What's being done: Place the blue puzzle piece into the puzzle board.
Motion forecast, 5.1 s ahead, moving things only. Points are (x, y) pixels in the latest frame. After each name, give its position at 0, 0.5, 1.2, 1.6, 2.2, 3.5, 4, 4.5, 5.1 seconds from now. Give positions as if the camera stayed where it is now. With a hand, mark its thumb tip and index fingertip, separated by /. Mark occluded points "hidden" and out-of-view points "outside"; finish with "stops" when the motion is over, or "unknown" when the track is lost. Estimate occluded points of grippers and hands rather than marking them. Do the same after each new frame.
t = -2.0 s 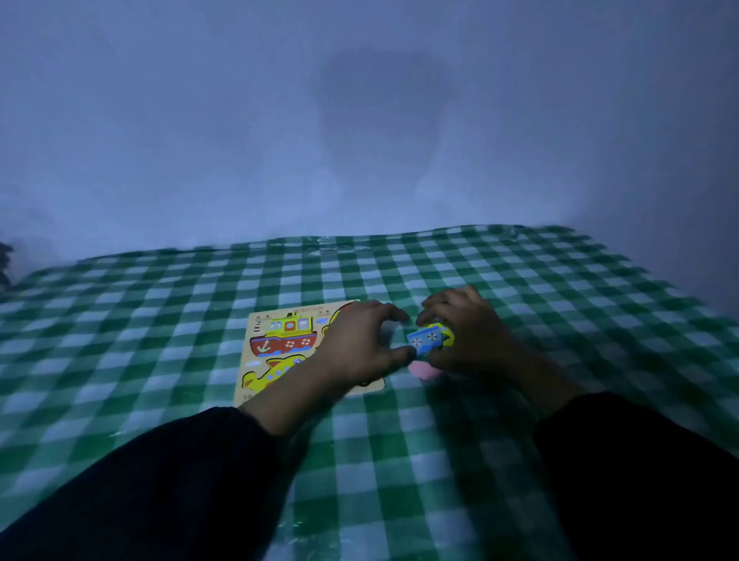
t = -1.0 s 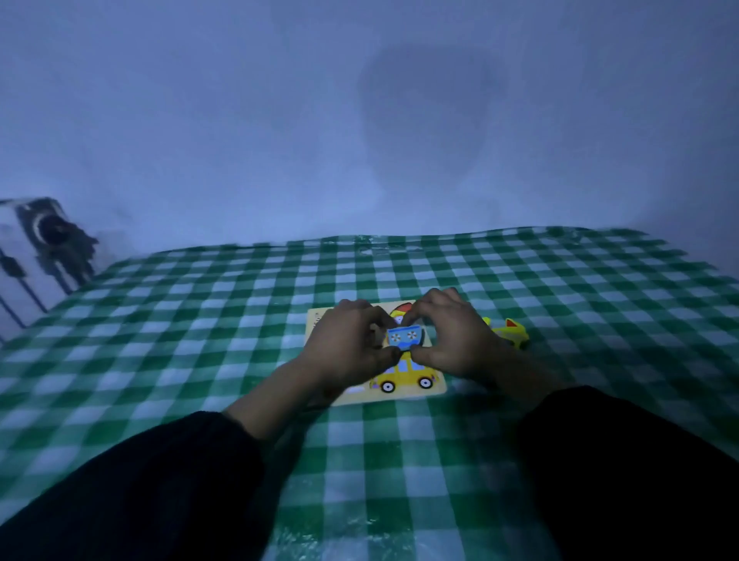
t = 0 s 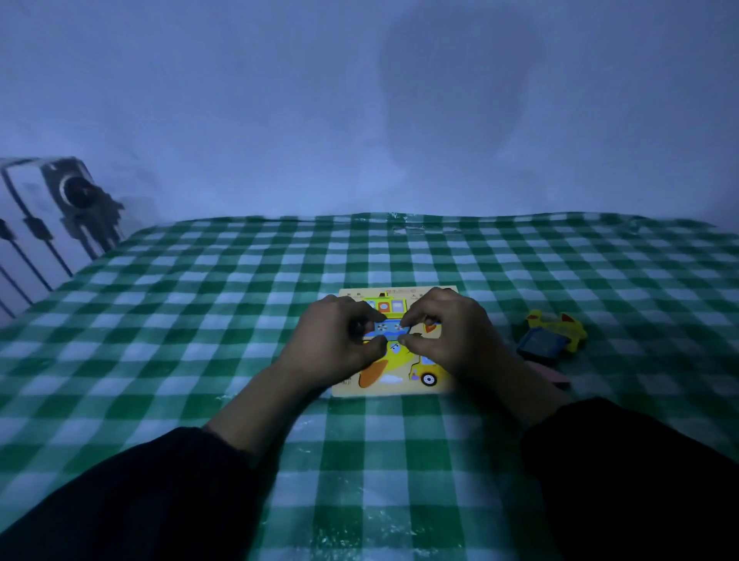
blue puzzle piece with anchor: (542, 344) (542, 344) (542, 344) (542, 344) (541, 344) (512, 334) (435, 320) (364, 324) (361, 329)
left hand: (384, 340)/(387, 323) (380, 328)/(383, 322) (390, 336)/(391, 323) (429, 343)/(429, 308) (519, 357)/(512, 325) (521, 354)/(511, 323) (445, 339)/(434, 309) (369, 340)/(361, 315) (364, 340)/(361, 320)
right hand: (401, 341)/(404, 326) (403, 333)/(405, 320) (413, 330)/(413, 328) (438, 323)/(438, 312) (540, 357)/(535, 328) (536, 345)/(521, 319) (448, 334)/(446, 307) (375, 337)/(376, 313) (371, 340)/(373, 325)

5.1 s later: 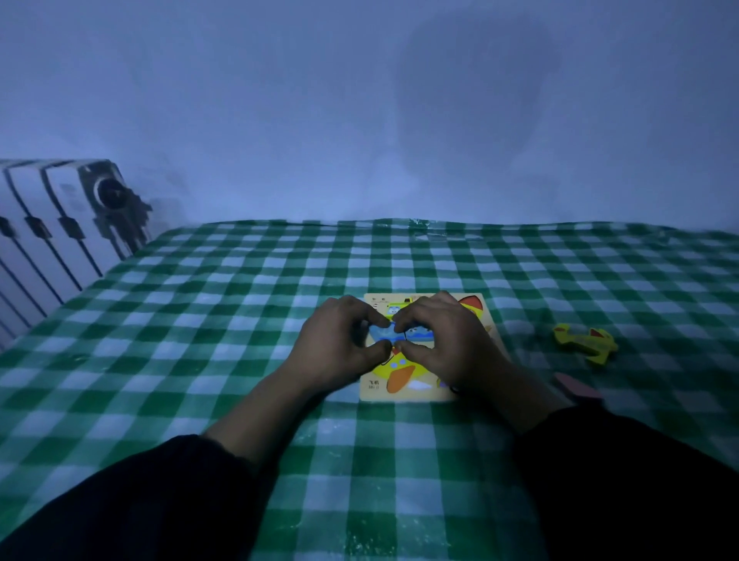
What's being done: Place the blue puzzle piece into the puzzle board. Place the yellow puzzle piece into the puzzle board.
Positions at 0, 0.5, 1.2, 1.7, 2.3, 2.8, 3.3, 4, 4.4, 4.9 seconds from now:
yellow airplane body puzzle piece: (582, 342) (582, 342) (582, 342) (582, 342) (582, 342) (582, 342) (591, 344) (558, 336) (487, 329) (407, 344)
left hand: (391, 346)/(387, 325) (390, 338)/(386, 318) (388, 337)/(385, 326) (384, 334)/(389, 323) (422, 332)/(418, 306) (515, 345)/(514, 312) (565, 354)/(560, 319) (544, 346)/(543, 305) (480, 340)/(476, 309) (404, 355)/(399, 328)
right hand: (398, 345)/(399, 331) (401, 337)/(401, 326) (404, 337)/(400, 326) (416, 338)/(395, 319) (440, 327)/(433, 306) (559, 332)/(555, 310) (604, 374)/(597, 338) (569, 363)/(568, 327) (501, 357)/(499, 318) (426, 365)/(420, 330)

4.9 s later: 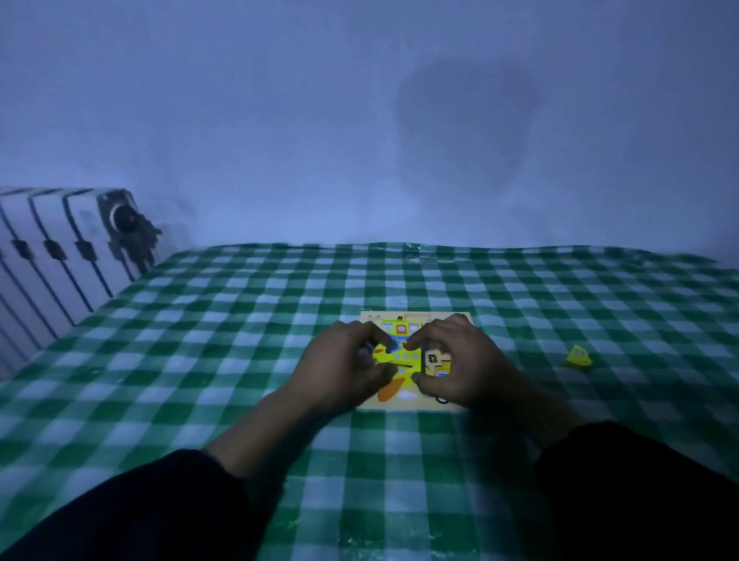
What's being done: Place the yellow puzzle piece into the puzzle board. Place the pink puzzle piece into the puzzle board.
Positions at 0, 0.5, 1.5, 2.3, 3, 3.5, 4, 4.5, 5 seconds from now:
yellow airplane body puzzle piece: (397, 359) (387, 371) stops
pink wing puzzle piece: (553, 398) (553, 398) (553, 398) (553, 398) (553, 398) (554, 399) (555, 399) (514, 380) (409, 371)
left hand: (395, 368)/(390, 344) (386, 386)/(381, 362) (383, 388)/(381, 368) (376, 389)/(378, 372) (392, 378)/(389, 344) (480, 389)/(482, 350) (535, 407)/(539, 376) (500, 394)/(505, 371) (397, 388)/(398, 372)
right hand: (414, 378)/(409, 346) (410, 392)/(403, 367) (410, 388)/(400, 368) (415, 384)/(399, 366) (415, 373)/(410, 351) (523, 388)/(512, 358) (559, 409)/(561, 394) (523, 393)/(517, 377) (423, 385)/(415, 366)

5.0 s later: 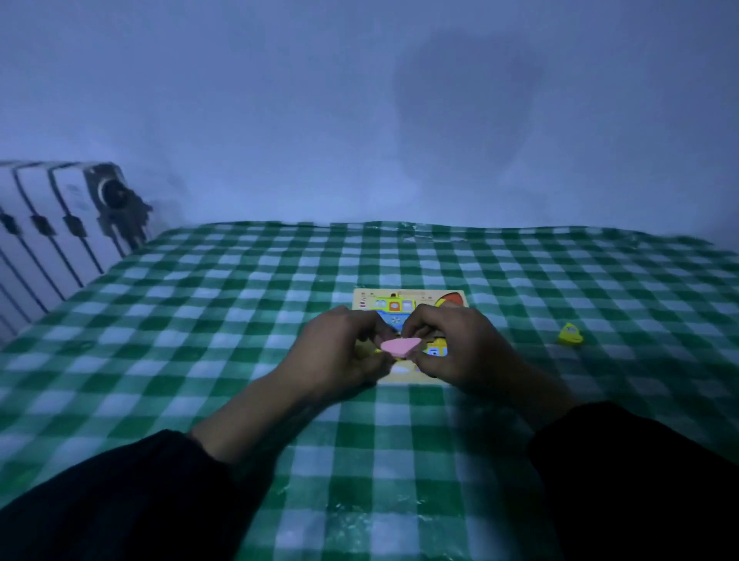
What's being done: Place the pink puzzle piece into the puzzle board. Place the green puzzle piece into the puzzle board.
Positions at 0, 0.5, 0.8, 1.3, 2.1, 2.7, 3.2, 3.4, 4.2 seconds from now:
pink wing puzzle piece: (401, 346) (386, 353) (386, 348) (386, 348) (382, 357) stops
left hand: (389, 362)/(390, 346) (377, 365)/(373, 349) (386, 366)/(385, 339) (379, 361)/(383, 336) (381, 372)/(378, 349) (384, 372)/(380, 350) (383, 376)/(377, 355) (386, 372)/(376, 355) (464, 336)/(463, 317)
right hand: (414, 358)/(407, 340) (403, 359)/(395, 345) (402, 352)/(395, 342) (401, 352)/(387, 337) (393, 357)/(383, 339) (397, 360)/(387, 336) (398, 361)/(393, 337) (404, 354)/(397, 337) (491, 337)/(486, 324)

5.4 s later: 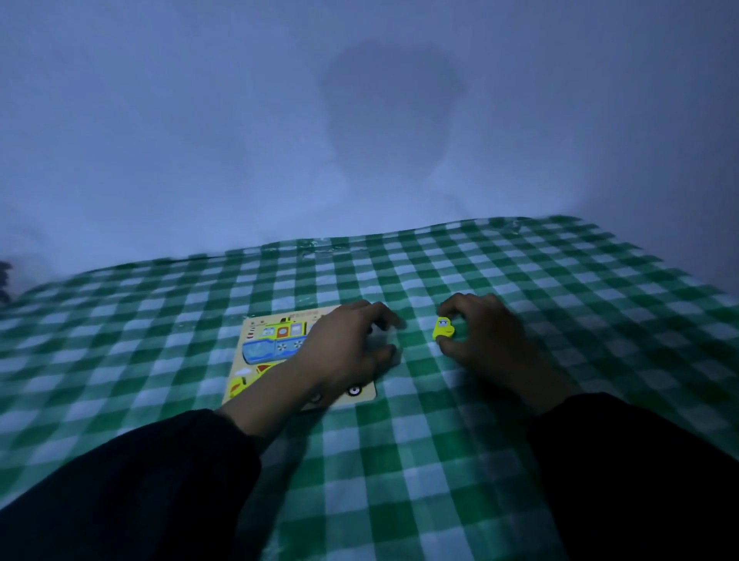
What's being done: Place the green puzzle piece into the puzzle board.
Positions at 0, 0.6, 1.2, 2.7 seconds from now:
small yellow-green puzzle piece: (443, 329) (336, 348) (296, 372) (289, 373)
left hand: (398, 351)/(396, 324) (297, 369)/(300, 342) (277, 387)/(278, 366) (244, 349)/(233, 333)
right hand: (440, 340)/(442, 317) (334, 366)/(328, 339) (303, 388)/(293, 366) (353, 334)/(353, 313)

